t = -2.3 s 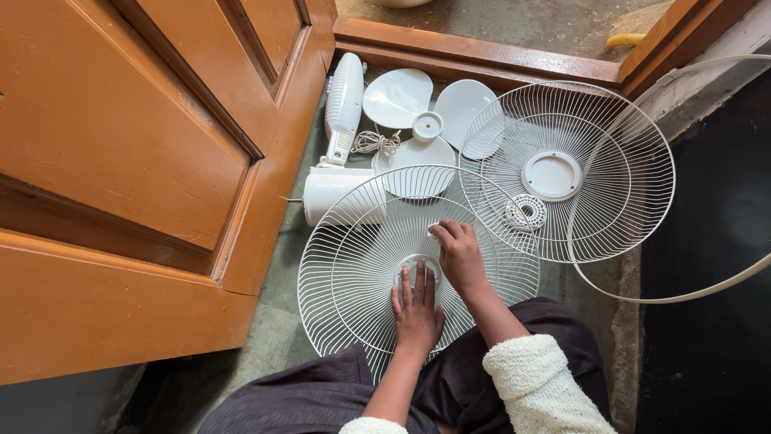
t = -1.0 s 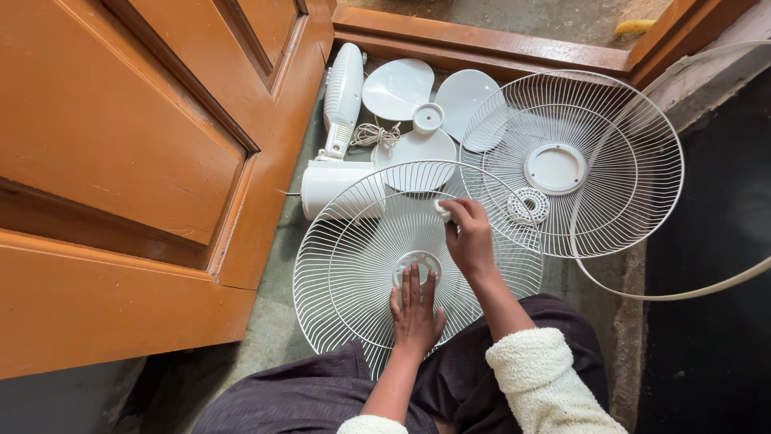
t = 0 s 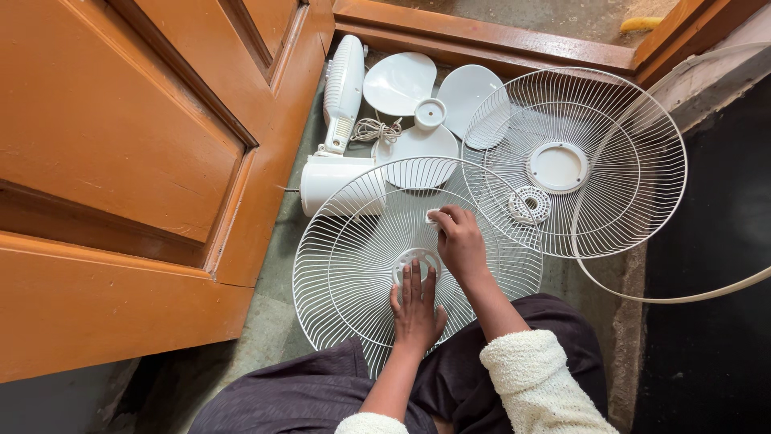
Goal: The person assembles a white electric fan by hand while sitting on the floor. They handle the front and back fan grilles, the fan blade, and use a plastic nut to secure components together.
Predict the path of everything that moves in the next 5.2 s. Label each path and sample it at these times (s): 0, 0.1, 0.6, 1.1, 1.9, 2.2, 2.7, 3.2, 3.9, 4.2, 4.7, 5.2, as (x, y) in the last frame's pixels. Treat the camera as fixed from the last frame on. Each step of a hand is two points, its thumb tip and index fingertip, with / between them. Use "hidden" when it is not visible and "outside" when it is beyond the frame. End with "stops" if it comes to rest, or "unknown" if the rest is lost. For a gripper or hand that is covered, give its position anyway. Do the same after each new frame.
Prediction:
small white cleaning cloth: (432, 216) (432, 218) (428, 235) (426, 252) (441, 198) (436, 200) (431, 215) (427, 232) (428, 254) (431, 255) (433, 197) (426, 207)
right hand: (438, 225)/(431, 215) (438, 227)/(432, 216) (434, 245)/(427, 234) (432, 257)/(425, 247) (450, 210)/(442, 195) (443, 211)/(435, 196) (438, 223)/(430, 213) (434, 241)/(426, 231) (432, 259)/(426, 247) (439, 260)/(430, 247) (441, 209)/(433, 194) (432, 214)/(425, 204)

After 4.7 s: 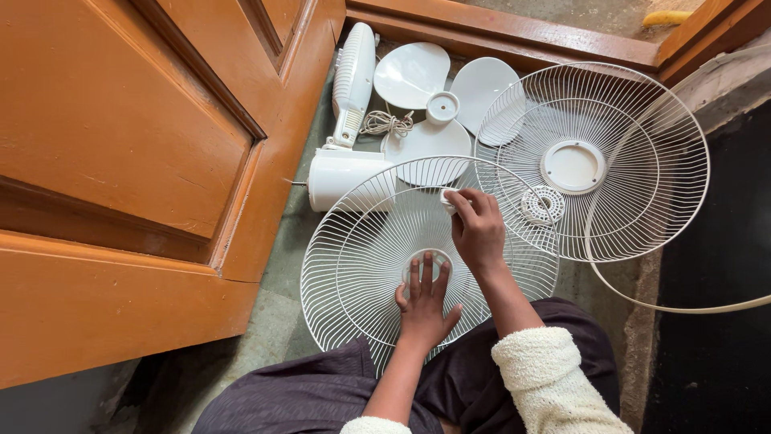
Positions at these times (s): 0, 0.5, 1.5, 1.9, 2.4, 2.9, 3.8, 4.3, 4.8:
small white cleaning cloth: (447, 197) (439, 207) (436, 244) (437, 255) (444, 196) (435, 207) (433, 239) (435, 253) (444, 196)
right hand: (455, 209)/(448, 193) (444, 214)/(439, 203) (440, 252)/(434, 241) (444, 260)/(435, 250) (453, 208)/(445, 193) (442, 214)/(436, 205) (438, 249)/(432, 237) (439, 256)/(433, 246) (451, 208)/(445, 193)

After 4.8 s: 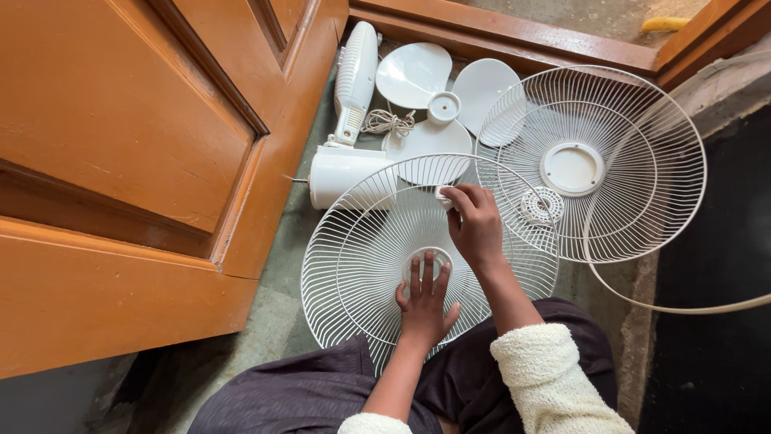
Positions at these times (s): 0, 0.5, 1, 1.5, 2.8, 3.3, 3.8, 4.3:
small white cleaning cloth: (443, 195) (435, 203) (433, 214) (430, 234) (442, 206) (431, 195) (430, 207) (430, 219)
right hand: (451, 208)/(445, 192) (441, 212)/(435, 201) (440, 222)/(435, 213) (437, 246)/(432, 232) (447, 216)/(442, 202) (438, 204)/(432, 192) (437, 216)/(430, 207) (437, 228)/(431, 218)

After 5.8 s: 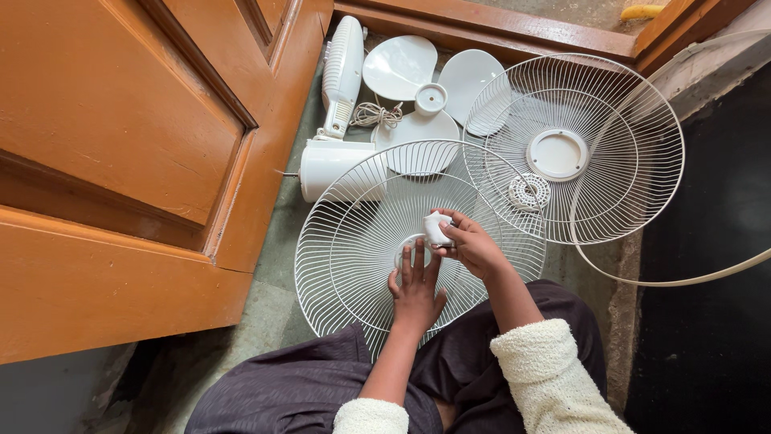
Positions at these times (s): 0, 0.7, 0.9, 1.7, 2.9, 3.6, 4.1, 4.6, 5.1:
small white cleaning cloth: (437, 229) (423, 219) (423, 209) (409, 181) (410, 227) (408, 194) (407, 178) (409, 201) (410, 227)
left hand: (441, 292)/(436, 250) (440, 290)/(432, 250) (441, 290)/(432, 250) (439, 290)/(432, 252) (446, 285)/(429, 249) (442, 289)/(432, 252) (443, 290)/(435, 252) (387, 265)/(370, 242) (307, 272)/(302, 274)
right hand: (443, 221)/(433, 212) (416, 221)/(420, 217) (414, 209)/(422, 208) (413, 193)/(406, 183) (419, 237)/(410, 226) (415, 200)/(408, 193) (414, 190)/(406, 181) (414, 212)/(407, 205) (417, 239)/(408, 231)

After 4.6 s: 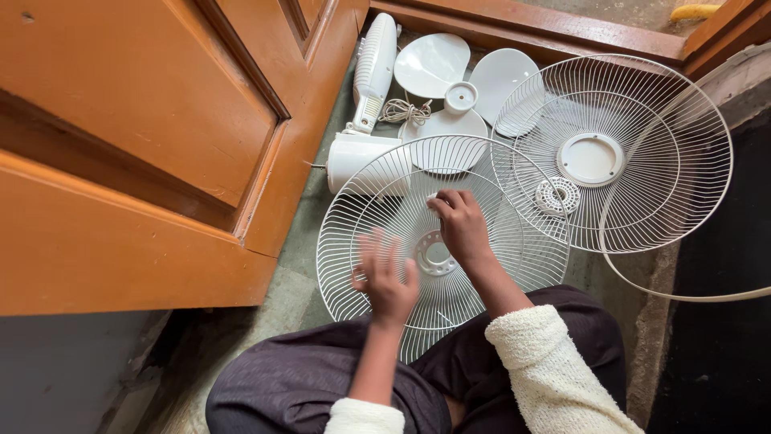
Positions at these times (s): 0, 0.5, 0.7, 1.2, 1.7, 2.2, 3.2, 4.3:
white wire rear fan grille: (440, 248) (438, 252) (438, 253) (448, 258) (454, 249) (456, 247) stops
small white cleaning cloth: (432, 199) (433, 225) (435, 231) (450, 241) (460, 238) (453, 230) (454, 219) (435, 173)
left hand: (408, 261)/(393, 237) (331, 263)/(326, 265) (333, 260)/(325, 271) (346, 258)/(334, 275) (346, 265)/(340, 283) (344, 263)/(342, 275) (446, 279)/(427, 247) (450, 283)/(434, 248)
right hand: (437, 210)/(431, 202) (439, 236)/(431, 228) (441, 243)/(433, 234) (457, 243)/(450, 237) (466, 243)/(459, 236) (454, 233)/(453, 224) (448, 219)/(452, 215) (430, 176)/(437, 170)

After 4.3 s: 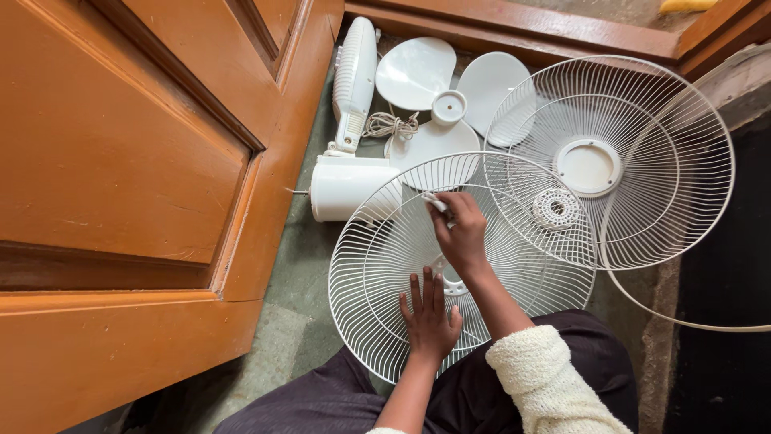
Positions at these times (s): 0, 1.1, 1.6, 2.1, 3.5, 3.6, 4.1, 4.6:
white wire rear fan grille: (458, 268) (458, 266) (458, 267) (459, 267) (430, 241) (426, 244) (448, 264) (422, 269)
small white cleaning cloth: (435, 201) (434, 209) (441, 227) (445, 240) (397, 329) (386, 345) (390, 359) (378, 370)
left hand: (454, 310)/(435, 276) (455, 308)/(435, 273) (454, 312)/(434, 272) (449, 312)/(433, 275) (328, 328)/(330, 312) (341, 333)/(343, 319) (369, 329)/(358, 295) (333, 294)/(320, 271)
right hand: (429, 205)/(436, 198) (429, 213)/(434, 206) (434, 229)/(442, 222) (440, 244)/(447, 236) (396, 333)/(399, 320) (386, 352)/(390, 342) (392, 365)/(393, 358) (379, 377)/(381, 367)

